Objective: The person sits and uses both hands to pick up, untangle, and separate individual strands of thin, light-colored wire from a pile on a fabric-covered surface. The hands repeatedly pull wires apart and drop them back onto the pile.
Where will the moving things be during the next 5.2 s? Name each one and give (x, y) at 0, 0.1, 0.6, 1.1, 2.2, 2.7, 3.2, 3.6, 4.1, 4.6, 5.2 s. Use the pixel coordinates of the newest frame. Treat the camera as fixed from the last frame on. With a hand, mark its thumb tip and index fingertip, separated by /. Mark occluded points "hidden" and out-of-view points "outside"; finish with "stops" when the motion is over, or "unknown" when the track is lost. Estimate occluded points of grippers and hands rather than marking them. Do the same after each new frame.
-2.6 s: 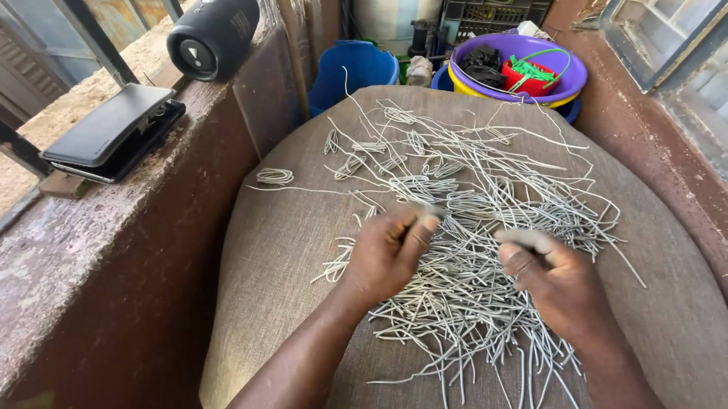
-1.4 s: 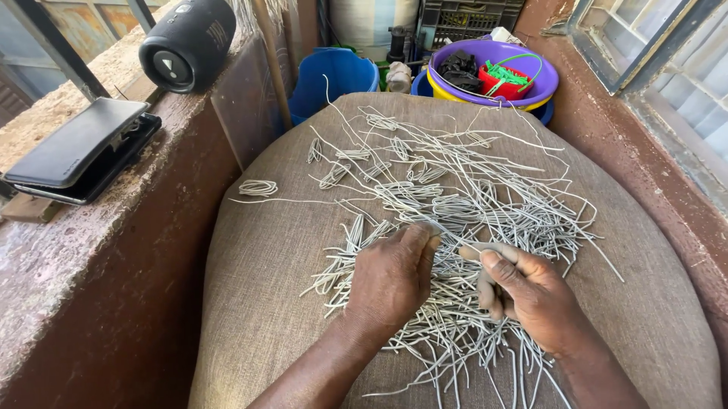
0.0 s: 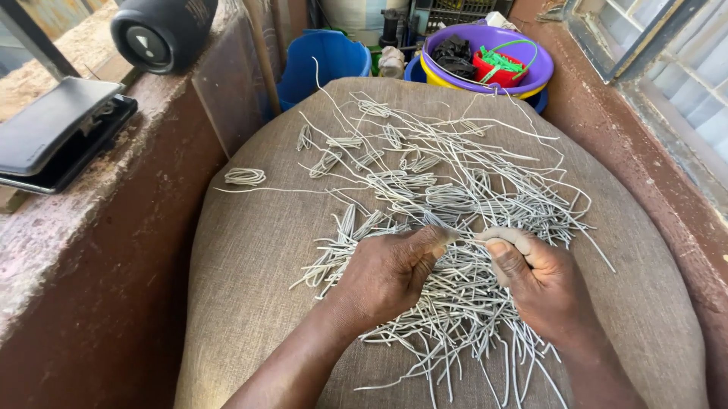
short light-grey wire: (464, 235) (461, 236) (460, 232) (465, 247) (465, 266) (476, 264) (474, 267) (471, 263) (468, 264) (461, 260) (472, 261)
left hand: (438, 251)/(454, 235) (430, 250)/(447, 235) (443, 244)/(454, 243) (459, 257)/(469, 255) (464, 277)/(468, 292) (474, 278)/(478, 287) (467, 277)/(472, 293) (461, 275)/(456, 293) (456, 277)/(445, 296) (450, 268)/(439, 292) (466, 265)/(449, 288)
right hand: (493, 250)/(477, 241) (485, 249)/(468, 241) (486, 243)/(465, 244) (480, 247)/(462, 263) (477, 262)/(469, 287) (485, 258)/(484, 290) (482, 254)/(472, 281) (480, 265)/(504, 295) (479, 261)/(510, 297) (474, 257)/(462, 290) (485, 256)/(495, 291)

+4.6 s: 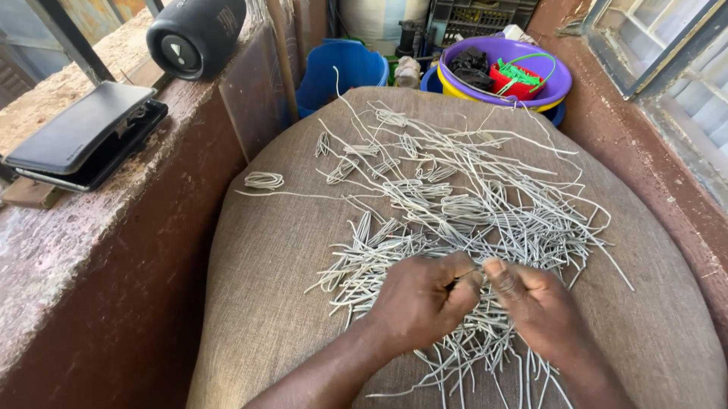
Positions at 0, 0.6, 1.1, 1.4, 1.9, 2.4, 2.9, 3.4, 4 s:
long light-grey wire: (375, 197) (375, 197) (375, 197) (375, 197) (375, 197) (375, 197) (435, 204) (479, 214) (477, 217)
left hand: (469, 279)/(457, 302) (487, 277)/(467, 298) (468, 259)/(473, 256) (436, 240)/(447, 229) (437, 235)/(449, 225) (433, 232)/(443, 221) (435, 239)/(444, 230) (435, 242)/(446, 238) (443, 237)/(447, 251)
right hand: (492, 268)/(478, 301) (504, 268)/(513, 304) (484, 273)/(479, 268) (507, 261)/(501, 253) (570, 237)/(558, 230) (500, 257)/(485, 234) (492, 260)/(479, 247) (521, 252)/(510, 237) (506, 255)/(500, 245)

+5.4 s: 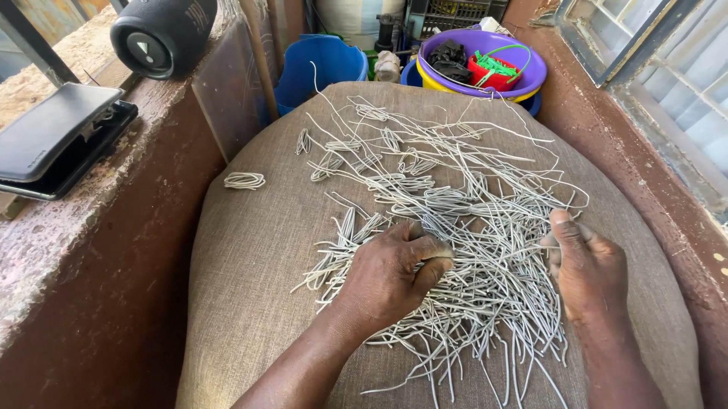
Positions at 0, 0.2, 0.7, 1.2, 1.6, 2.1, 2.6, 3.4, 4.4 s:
long light-grey wire: (523, 210) (538, 208) (574, 219) (590, 227) (595, 232) (610, 259) (597, 258) (605, 257) (625, 256)
left hand: (449, 261)/(451, 254) (450, 264)/(450, 265) (451, 253)/(441, 255) (419, 225)/(373, 159) (430, 235)/(432, 211) (446, 254)/(452, 252) (448, 258)/(454, 255) (360, 184)/(360, 203) (372, 194)/(366, 201)
right hand: (557, 218)/(548, 225) (573, 213)/(561, 232) (598, 223)/(583, 233) (609, 225)/(617, 226) (609, 220)/(603, 224) (607, 240)/(633, 201) (587, 241)/(588, 217) (592, 228)/(592, 215) (633, 246)/(635, 224)

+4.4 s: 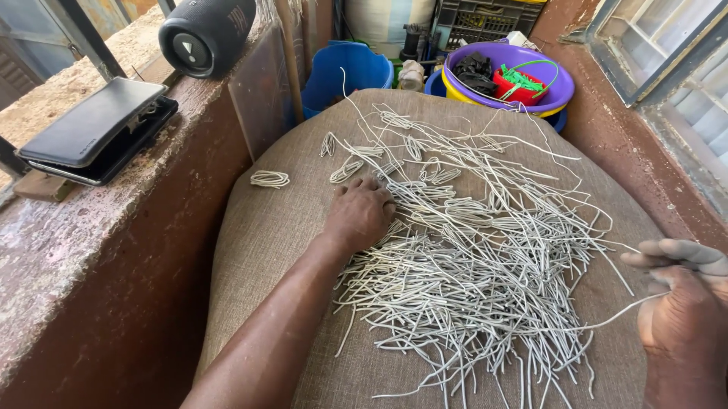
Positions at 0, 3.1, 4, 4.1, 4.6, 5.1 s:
long light-grey wire: (654, 284) (704, 217) (574, 259) (579, 266) (561, 280) (562, 271)
left hand: (394, 202)/(387, 209) (431, 208)/(429, 211) (468, 238)/(461, 240) (471, 247)/(466, 244) (465, 245)/(460, 254) (469, 249)/(461, 260)
right hand: (661, 274)/(664, 251) (709, 215)/(714, 207) (514, 239)/(539, 270) (518, 244)/(526, 264) (502, 249)/(496, 282) (514, 256)/(533, 281)

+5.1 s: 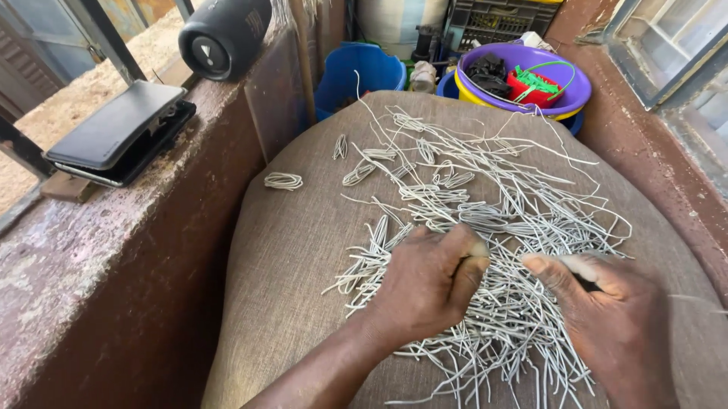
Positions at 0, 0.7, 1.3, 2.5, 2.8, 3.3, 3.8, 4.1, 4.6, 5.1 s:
long light-grey wire: (580, 282) (558, 287) (614, 289) (643, 305) (634, 303) (631, 297) (620, 289) (641, 278) (651, 291) (529, 282)
left hand: (486, 259)/(477, 270) (490, 271)/(485, 277) (465, 264)/(466, 275) (474, 267)/(469, 271) (469, 267)/(460, 283) (491, 271)/(486, 259) (473, 251)/(489, 277) (447, 231)/(466, 255) (477, 267)/(481, 263) (512, 284)/(505, 293)
right hand: (530, 265)/(549, 291) (496, 271)/(489, 290) (505, 273)/(513, 287) (516, 270)/(516, 276) (515, 269)/(516, 271) (524, 273)/(514, 266) (522, 273)/(505, 268) (560, 267)/(544, 249) (534, 274)/(534, 264) (528, 276)/(509, 289)

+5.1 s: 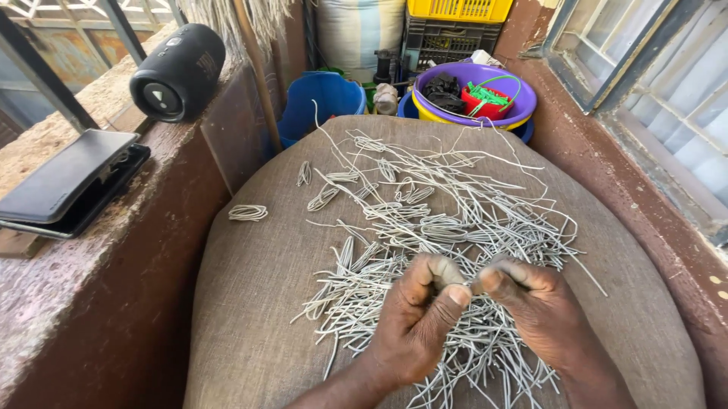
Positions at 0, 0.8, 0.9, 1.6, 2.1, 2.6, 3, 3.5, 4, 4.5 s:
long light-grey wire: (483, 284) (463, 263) (457, 270) (442, 264) (447, 266) (441, 250) hidden hidden hidden hidden
left hand: (463, 288)/(459, 297) (431, 271)/(429, 282) (439, 271)/(434, 283) (429, 263)/(425, 269) (431, 267)/(427, 273) (426, 254)/(422, 262) (412, 244)/(408, 251) (406, 241)/(399, 250) (409, 247)/(399, 256) (407, 247)/(399, 254)
right hand: (485, 278)/(471, 292) (468, 271)/(484, 284) (471, 268)/(481, 286) (457, 265)/(453, 268) (462, 269)/(466, 282) (457, 247)/(458, 252) (479, 232)/(478, 235) (537, 230)/(516, 229) (581, 228)/(554, 226) (557, 407)/outside

